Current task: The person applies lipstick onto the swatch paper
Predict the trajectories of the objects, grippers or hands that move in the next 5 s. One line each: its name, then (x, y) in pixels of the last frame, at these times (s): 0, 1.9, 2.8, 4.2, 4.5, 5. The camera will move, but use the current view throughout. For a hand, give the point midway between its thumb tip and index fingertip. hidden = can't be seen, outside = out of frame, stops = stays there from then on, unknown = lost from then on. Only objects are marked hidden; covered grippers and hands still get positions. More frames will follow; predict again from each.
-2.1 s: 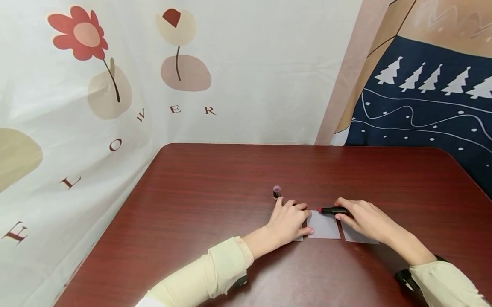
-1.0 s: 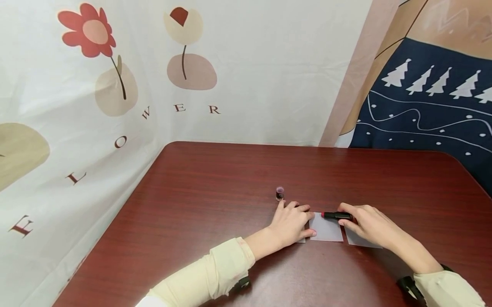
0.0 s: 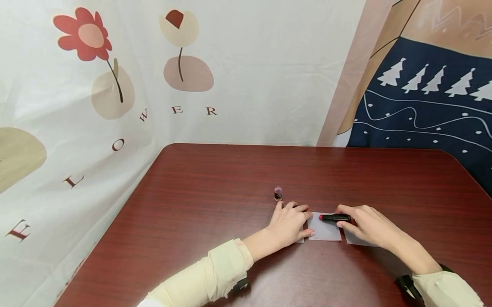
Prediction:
black tube of red lipstick: (335, 217) (336, 222) (336, 226) (337, 229) stops
right hand: (330, 222) (331, 228) (332, 231) (333, 236) stops

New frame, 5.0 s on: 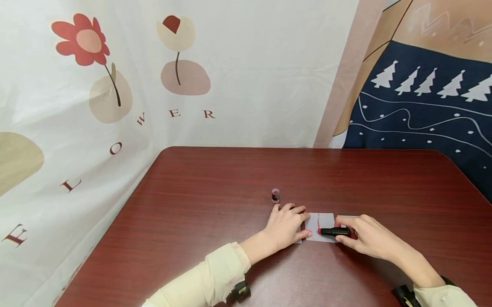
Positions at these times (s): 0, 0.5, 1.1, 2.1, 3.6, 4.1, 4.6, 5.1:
black tube of red lipstick: (334, 231) (335, 233) (335, 234) (335, 235) (336, 240) (336, 241) (344, 235) (377, 220)
right hand: (330, 237) (331, 238) (331, 240) (330, 242) (331, 246) (332, 248) (338, 241) (369, 224)

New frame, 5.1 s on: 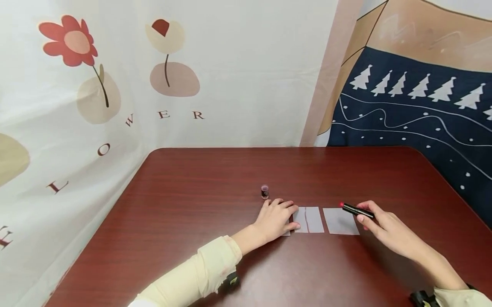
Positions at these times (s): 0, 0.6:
black tube of red lipstick: (357, 211) (369, 212)
left hand: (293, 218) (309, 217)
right hand: (350, 215) (364, 212)

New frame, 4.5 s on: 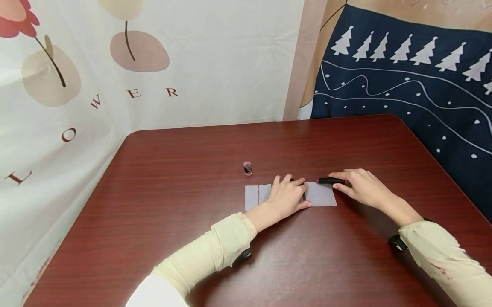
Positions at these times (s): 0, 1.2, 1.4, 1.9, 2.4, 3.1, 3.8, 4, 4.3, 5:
right hand: (326, 181) (326, 185) (326, 185) (326, 186) (327, 187) (327, 188) stops

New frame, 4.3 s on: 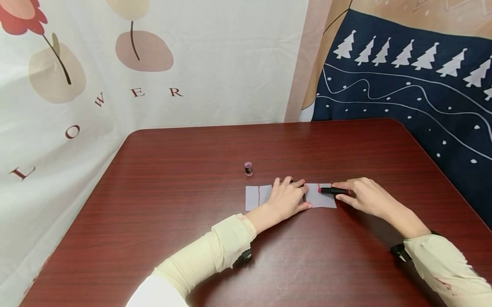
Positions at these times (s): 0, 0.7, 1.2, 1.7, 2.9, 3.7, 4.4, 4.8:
right hand: (328, 191) (330, 193) (329, 194) (329, 196) (329, 198) stops

